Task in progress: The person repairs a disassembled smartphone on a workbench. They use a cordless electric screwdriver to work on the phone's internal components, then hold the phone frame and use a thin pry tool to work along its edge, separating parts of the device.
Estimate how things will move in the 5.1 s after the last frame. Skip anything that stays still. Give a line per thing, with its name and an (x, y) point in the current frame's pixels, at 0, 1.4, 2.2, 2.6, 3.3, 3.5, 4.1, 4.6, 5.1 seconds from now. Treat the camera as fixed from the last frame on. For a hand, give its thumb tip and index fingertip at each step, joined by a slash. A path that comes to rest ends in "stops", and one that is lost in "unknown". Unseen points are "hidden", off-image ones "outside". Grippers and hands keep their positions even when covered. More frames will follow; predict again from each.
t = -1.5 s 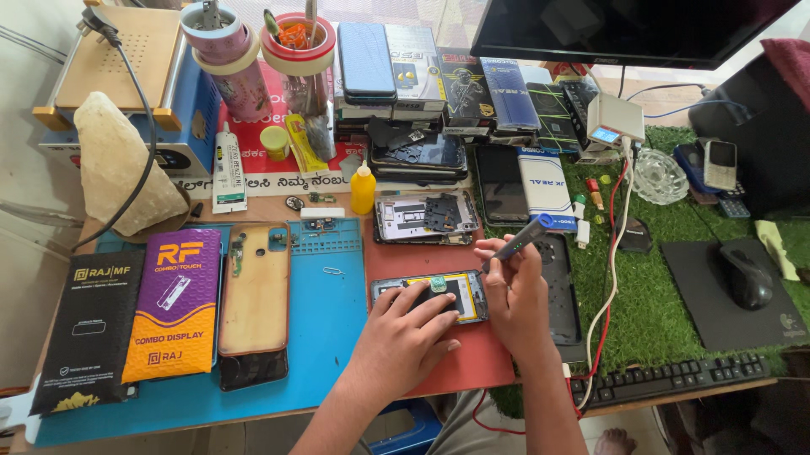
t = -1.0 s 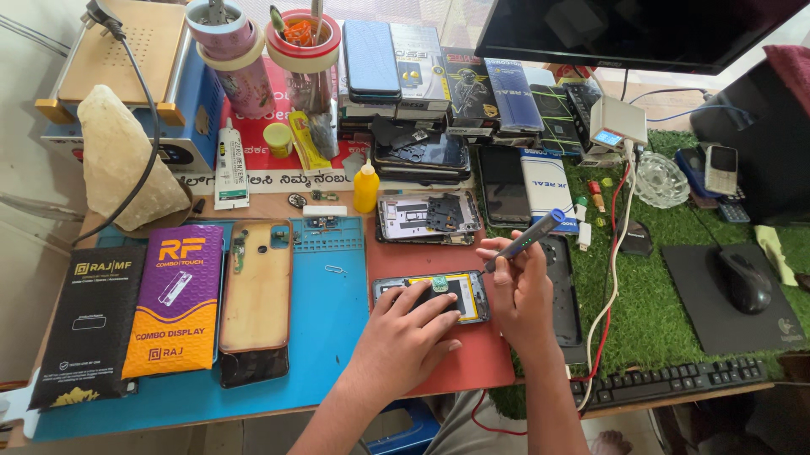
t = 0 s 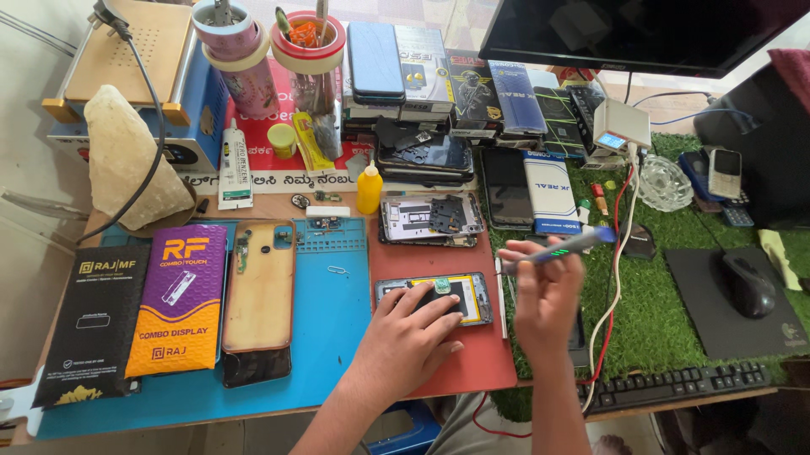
grey electric screwdriver: (561, 249) (608, 282) (689, 304) (653, 292) (537, 252) (536, 251) (530, 247) (517, 242) (529, 249)
left hand: (457, 347)/(455, 318) (455, 344)/(453, 317) (452, 341)/(449, 316) (453, 342)/(450, 316) (453, 339)/(452, 313) (453, 341)/(451, 314) (454, 341)/(452, 313) (450, 340)/(451, 310) (445, 336)/(447, 307)
right hand: (526, 265)/(553, 237) (566, 277)/(603, 268) (650, 294)/(682, 283) (608, 296)/(643, 276) (503, 265)/(529, 241) (499, 266)/(525, 242) (497, 264)/(522, 238) (490, 258)/(515, 232) (497, 259)/(530, 239)

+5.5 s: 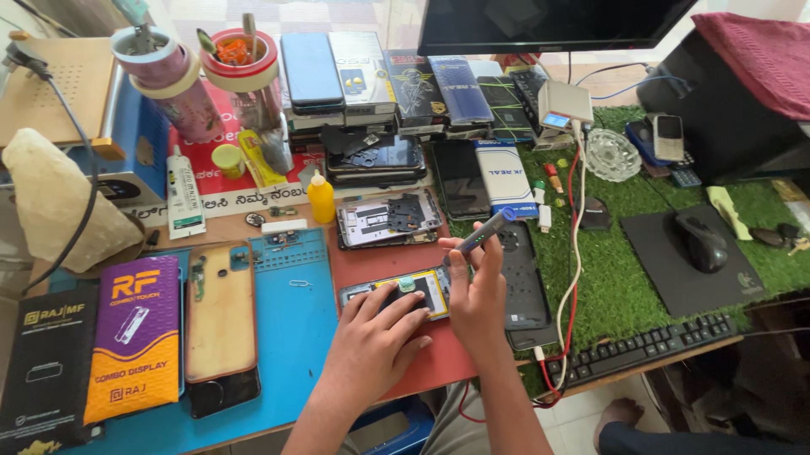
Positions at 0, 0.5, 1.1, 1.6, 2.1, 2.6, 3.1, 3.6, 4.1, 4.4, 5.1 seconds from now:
grey electric screwdriver: (482, 234) (536, 250) (587, 316) (516, 272) (532, 244) (507, 185) (523, 264) (537, 266) (420, 361) (474, 362) (590, 283)
black phone back cover with round camera cutout: (519, 276) (519, 276) (519, 276) (519, 272) (519, 238) (484, 183) stops
right hand: (455, 254)/(480, 222) (499, 263)/(529, 236) (555, 324)/(575, 345) (487, 305)/(532, 292) (495, 274)/(533, 255) (481, 218)/(522, 198) (496, 302)/(540, 287) (507, 296)/(549, 288) (434, 398)/(425, 386) (462, 376)/(452, 350) (575, 290)/(558, 288)

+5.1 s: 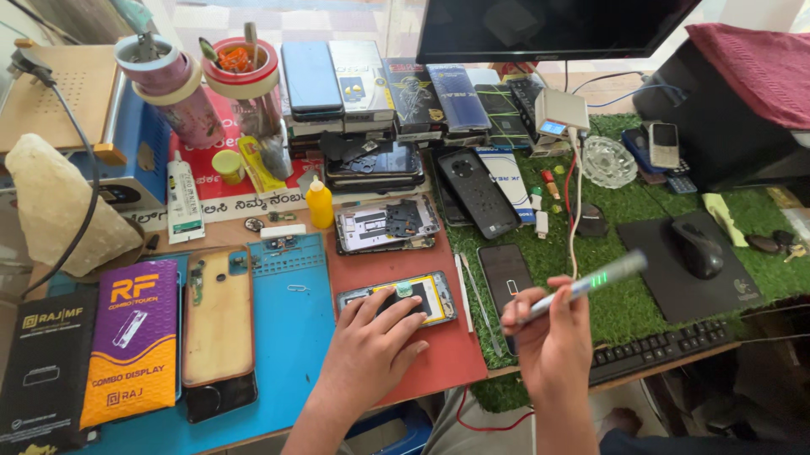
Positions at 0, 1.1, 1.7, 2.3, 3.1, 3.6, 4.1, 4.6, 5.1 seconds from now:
grey electric screwdriver: (582, 286) (515, 240) (539, 238) (590, 174) (521, 236) (521, 314) (530, 359) (503, 367) (483, 364)
left hand: (421, 345)/(418, 317) (437, 351)/(432, 322) (432, 349)/(428, 320) (426, 343)/(423, 315) (419, 337)/(412, 298) (416, 338)/(404, 286) (376, 313)/(377, 302) (413, 330)/(389, 279) (425, 347)/(413, 321)
right hand: (567, 292)/(551, 290) (488, 245)/(487, 242) (523, 233)/(512, 234) (583, 164)/(560, 165) (518, 260)/(503, 262) (515, 337)/(498, 323) (493, 345)/(499, 327) (479, 343)/(488, 326) (463, 363)/(476, 344)

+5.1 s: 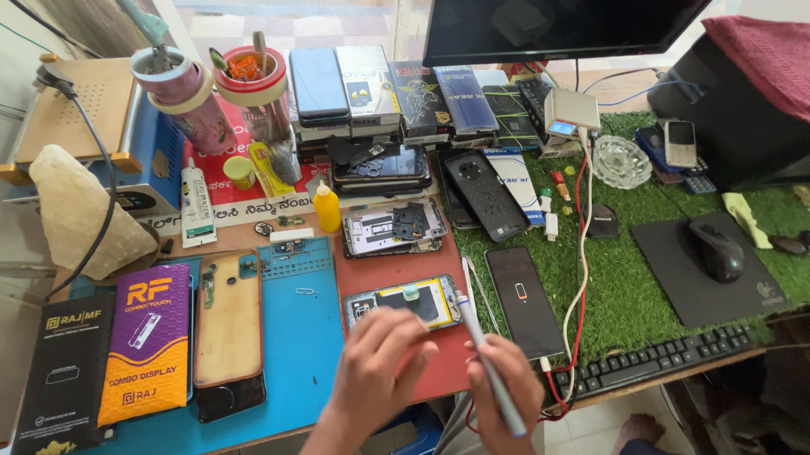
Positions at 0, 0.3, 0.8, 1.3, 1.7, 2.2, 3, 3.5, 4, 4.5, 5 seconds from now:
grey electric screwdriver: (491, 369) (385, 399) (301, 365) (274, 312) (276, 299) (283, 303) stops
thin metal pry tool: (485, 301) (485, 301) (485, 301) (485, 301) (485, 301) (477, 293) (493, 335) (485, 321) (512, 300) (475, 317) (474, 320)
black smartphone with charging icon: (524, 302) (524, 302) (524, 302) (524, 302) (524, 302) (524, 302) (524, 302) (524, 302) (538, 283) stops
left hand: (433, 351)/(422, 324) (380, 371)/(414, 361) (326, 346)/(304, 301) (304, 331)/(314, 301) (307, 332)/(314, 300) (320, 330)/(319, 299) (386, 341)/(363, 284) (385, 338)/(350, 280) (386, 338)/(357, 285) stops
right hand: (472, 368)/(485, 348) (401, 404)/(402, 384) (458, 405)/(461, 349) (451, 379)/(458, 344) (458, 352)/(460, 340) (488, 318)/(482, 305) (493, 337)/(491, 326) (478, 342)/(483, 331) (502, 315)/(511, 309) (479, 334)/(487, 317) (472, 343)/(481, 320)

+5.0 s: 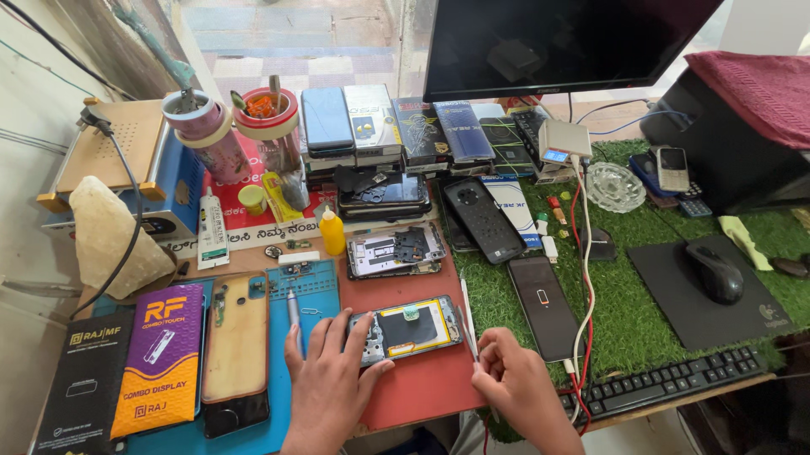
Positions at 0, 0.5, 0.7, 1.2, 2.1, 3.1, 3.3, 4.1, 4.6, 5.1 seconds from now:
opened smartphone frame with yellow-edged battery: (404, 330) (403, 330) (403, 329) (403, 326) (411, 312) (397, 336) (400, 337) (411, 325) stops
thin metal pry tool: (471, 341) (472, 337) (514, 352) (504, 346) (527, 331) (545, 343) (541, 344) (526, 357) (525, 354) (533, 349)
white plastic stick: (467, 315) (467, 315) (467, 315) (467, 315) (496, 312) (492, 304) stops
left hand: (389, 362)/(366, 310) (387, 364)/(364, 316) (389, 365)/(361, 317) (415, 364)/(360, 324) (453, 336)/(392, 258) (442, 371)/(376, 296) (440, 360)/(384, 298) (448, 349)/(445, 336) (442, 351)/(442, 341) (440, 343)/(439, 333)
right hand: (478, 370)/(486, 347) (482, 369)/(493, 336) (511, 360)/(525, 332) (484, 360)/(489, 347) (509, 335)/(520, 331) (523, 337)/(502, 339) (530, 335)/(503, 341) (500, 349)/(482, 342) (500, 345)/(480, 338) (515, 339)/(489, 333)

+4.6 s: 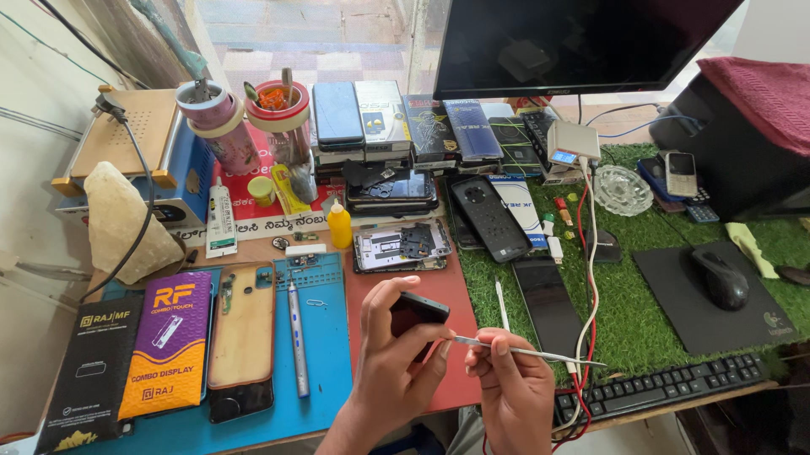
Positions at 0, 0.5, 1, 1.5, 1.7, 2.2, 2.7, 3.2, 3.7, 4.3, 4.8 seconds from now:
opened smartphone frame with yellow-edged battery: (418, 318) (417, 318) (408, 324) (427, 334) (427, 333) (427, 328) (426, 326) (415, 327) stops
thin metal pry tool: (528, 353) (536, 348) (532, 347) (535, 351) (524, 318) (513, 307) (512, 309) (502, 349) (500, 348) (494, 316) (485, 313)
left hand: (446, 347)/(446, 337) (444, 338)/(444, 329) (428, 326)/(399, 291) (430, 336)/(426, 317) (427, 334)/(426, 316) (427, 329)/(428, 311) (428, 328)/(428, 310) (423, 322)/(421, 306) stops
right hand: (503, 343)/(483, 336) (518, 337)/(492, 331) (509, 337)/(488, 329) (463, 338)/(464, 328) (455, 323)/(453, 316) (450, 315)/(449, 311) (450, 316)/(448, 311) (430, 330)/(436, 321) (428, 327)/(435, 318) (431, 322)/(434, 310) (416, 321)/(419, 310)

